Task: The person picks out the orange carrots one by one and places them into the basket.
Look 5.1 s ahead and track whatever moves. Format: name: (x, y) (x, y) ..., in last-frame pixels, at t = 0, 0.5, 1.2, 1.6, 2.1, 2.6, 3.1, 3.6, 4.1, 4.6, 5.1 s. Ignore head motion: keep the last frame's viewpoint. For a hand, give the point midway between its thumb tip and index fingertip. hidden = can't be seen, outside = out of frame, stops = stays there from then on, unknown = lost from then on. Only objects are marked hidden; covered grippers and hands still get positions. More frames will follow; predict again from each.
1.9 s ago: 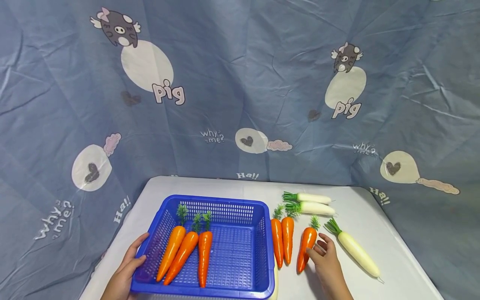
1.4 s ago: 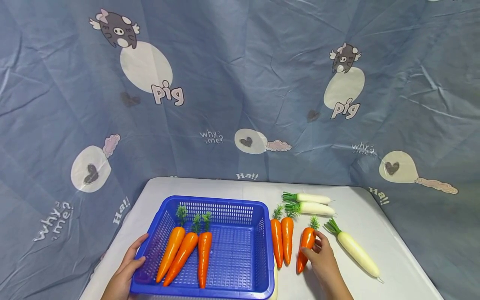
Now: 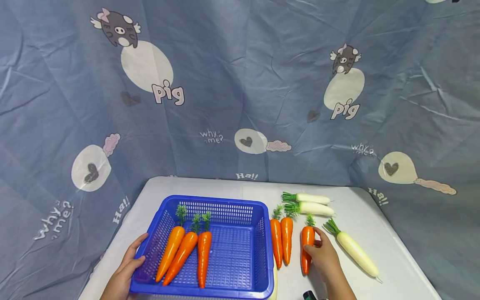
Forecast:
orange toy carrot: (307, 245) (308, 245) (307, 244) (306, 241) (301, 237) (297, 234) (293, 230) (285, 229) (277, 228) (268, 228) (262, 228)
right hand: (304, 237) (307, 238) (306, 238) (305, 236) (300, 231) (296, 225) (291, 221) (283, 220) (274, 219) (265, 220) (260, 220)

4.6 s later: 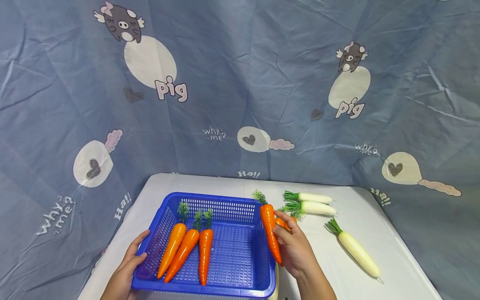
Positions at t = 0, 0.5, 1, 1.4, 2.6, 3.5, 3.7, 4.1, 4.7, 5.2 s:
orange toy carrot: (270, 227) (264, 227) (257, 226) (250, 228) (231, 231) (226, 231) (225, 232) (227, 233) (227, 251) (227, 251)
right hand: (267, 219) (262, 219) (255, 219) (251, 220) (230, 223) (224, 224) stops

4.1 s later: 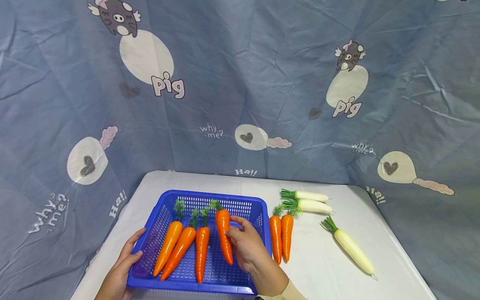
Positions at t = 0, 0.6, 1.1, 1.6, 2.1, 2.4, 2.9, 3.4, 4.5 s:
orange toy carrot: (224, 232) (224, 249) stops
right hand: (222, 224) (224, 224) (223, 225) (221, 225) (222, 224) (224, 225) (230, 227) (240, 225) (268, 221)

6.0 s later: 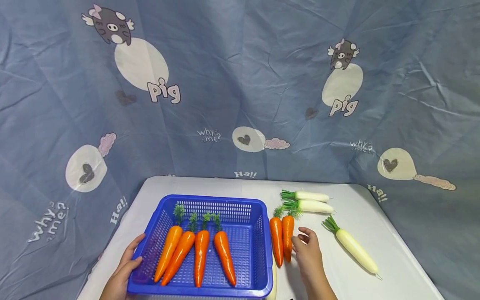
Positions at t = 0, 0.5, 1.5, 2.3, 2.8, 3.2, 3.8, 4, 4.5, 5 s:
right hand: (291, 232) (287, 232) (282, 237) (283, 237) (286, 236) (284, 236) (284, 235) (286, 235) (289, 235) (290, 236)

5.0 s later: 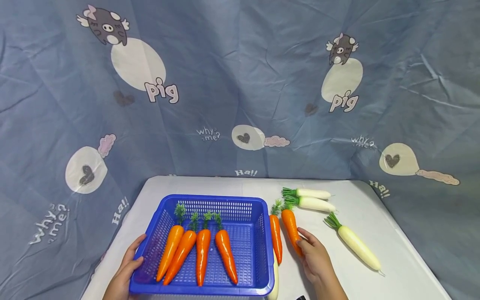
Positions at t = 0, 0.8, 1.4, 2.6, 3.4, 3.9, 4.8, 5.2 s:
light orange toy carrot: (291, 227) (291, 227) (292, 225) (274, 220) (260, 223) (253, 223) (234, 230) (233, 233)
right hand: (292, 234) (294, 232) (293, 231) (276, 226) (262, 230) (254, 230) (235, 233) (233, 235)

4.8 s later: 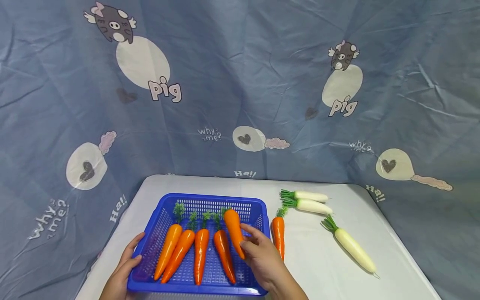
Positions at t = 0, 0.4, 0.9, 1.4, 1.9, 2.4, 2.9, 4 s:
light orange toy carrot: (234, 229) (233, 232) (232, 249) (237, 251) stops
right hand: (235, 233) (232, 234) (231, 236) (229, 235) (228, 236) (229, 234) (234, 229) (263, 222)

